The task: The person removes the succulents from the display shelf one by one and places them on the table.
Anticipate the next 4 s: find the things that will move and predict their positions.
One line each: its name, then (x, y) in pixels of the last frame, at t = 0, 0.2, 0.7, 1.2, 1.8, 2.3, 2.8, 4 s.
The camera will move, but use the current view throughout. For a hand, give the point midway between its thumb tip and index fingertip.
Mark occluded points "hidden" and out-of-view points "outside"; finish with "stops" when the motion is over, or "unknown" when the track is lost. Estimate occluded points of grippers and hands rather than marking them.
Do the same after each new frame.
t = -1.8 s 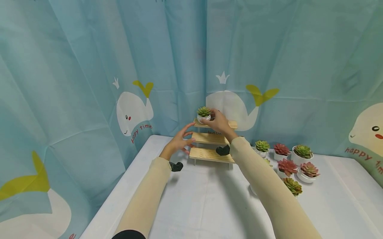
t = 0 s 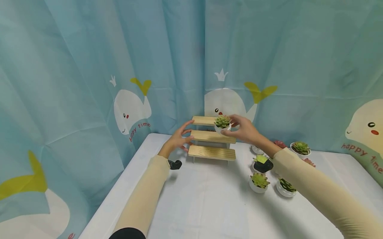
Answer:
green succulent in white pot: (223, 125) (229, 128) (252, 140) (277, 151) (308, 167) (318, 180) (318, 187) (316, 190)
right hand: (224, 125) (231, 128) (254, 140) (280, 153) (308, 169) (320, 182) (320, 188) (318, 189)

